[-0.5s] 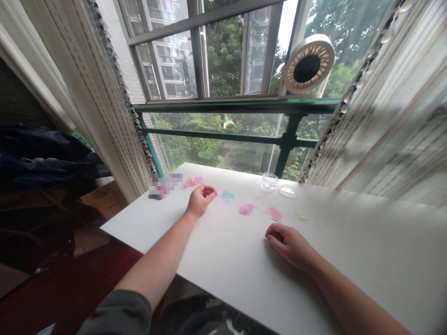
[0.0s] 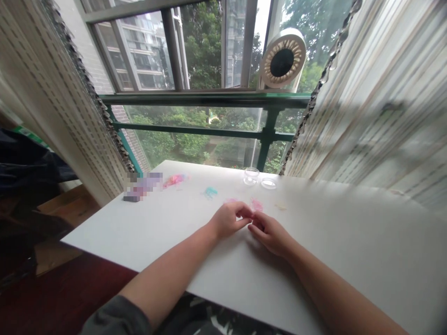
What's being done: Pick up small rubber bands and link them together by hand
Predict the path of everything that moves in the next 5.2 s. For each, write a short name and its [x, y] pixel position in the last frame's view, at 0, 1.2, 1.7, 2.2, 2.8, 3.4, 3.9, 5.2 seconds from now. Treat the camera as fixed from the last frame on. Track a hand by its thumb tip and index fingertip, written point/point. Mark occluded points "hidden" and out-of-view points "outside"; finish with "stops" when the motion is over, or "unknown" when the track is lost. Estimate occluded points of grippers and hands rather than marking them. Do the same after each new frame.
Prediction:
left hand: [253, 220]/[254, 216] [248, 224]/[248, 220] [248, 225]/[248, 222] [249, 226]/[248, 221] [248, 224]/[247, 223] [248, 225]/[248, 224] [249, 226]/[249, 224] [248, 228]/[245, 227]

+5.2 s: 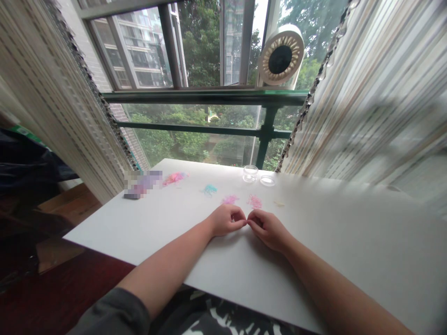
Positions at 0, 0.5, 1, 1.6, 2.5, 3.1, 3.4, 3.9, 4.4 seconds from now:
small pink rubber band: [247, 221] [247, 221] [248, 221] [230, 203] [226, 198] [225, 196] hidden hidden hidden
left hand: [246, 224]/[244, 223] [245, 222]/[244, 223] [246, 224]/[246, 221] [229, 204]/[229, 205] [225, 197]/[226, 197] [223, 198]/[224, 197] [221, 197]/[221, 196] [217, 195]/[220, 194] [218, 200]/[221, 197]

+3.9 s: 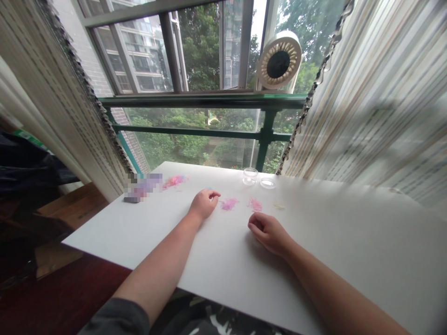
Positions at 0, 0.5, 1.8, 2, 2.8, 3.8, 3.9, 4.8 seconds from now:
left hand: [217, 198]/[220, 197] [218, 203]/[221, 200] [205, 197]/[207, 193] [188, 194]/[187, 190] [178, 193]/[177, 193] [247, 220]/[250, 218] [245, 224]/[248, 222] [244, 224]/[246, 223]
right hand: [251, 227]/[252, 230] [251, 227]/[252, 230] [251, 228]/[252, 231] [251, 228]/[252, 232] [249, 229]/[251, 233] [248, 226]/[246, 222] [247, 226]/[247, 224] [248, 227]/[248, 230]

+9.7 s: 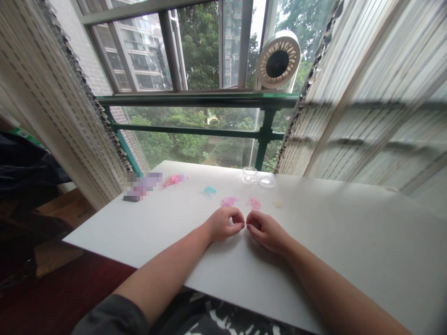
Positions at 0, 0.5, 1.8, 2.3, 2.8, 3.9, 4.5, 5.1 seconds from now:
small pink rubber band: [245, 224] [245, 224] [245, 227] [245, 224] [242, 221] [219, 201] hidden hidden
left hand: [242, 226]/[243, 225] [242, 227]/[243, 225] [242, 227]/[243, 226] [242, 224]/[242, 225] [241, 221]/[241, 223] [217, 203]/[219, 203] [211, 200]/[212, 199] [178, 192]/[173, 189]

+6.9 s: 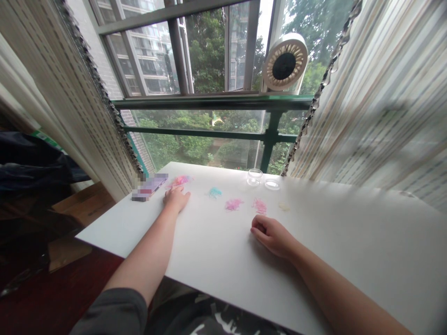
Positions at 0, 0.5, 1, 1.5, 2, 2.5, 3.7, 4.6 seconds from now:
left hand: [189, 193]/[183, 188] [189, 189]/[187, 183] [183, 188]/[184, 184] [183, 192]/[182, 188] [182, 187]/[182, 188] [182, 187]/[182, 188] [247, 227]/[247, 226] [249, 231]/[248, 227]

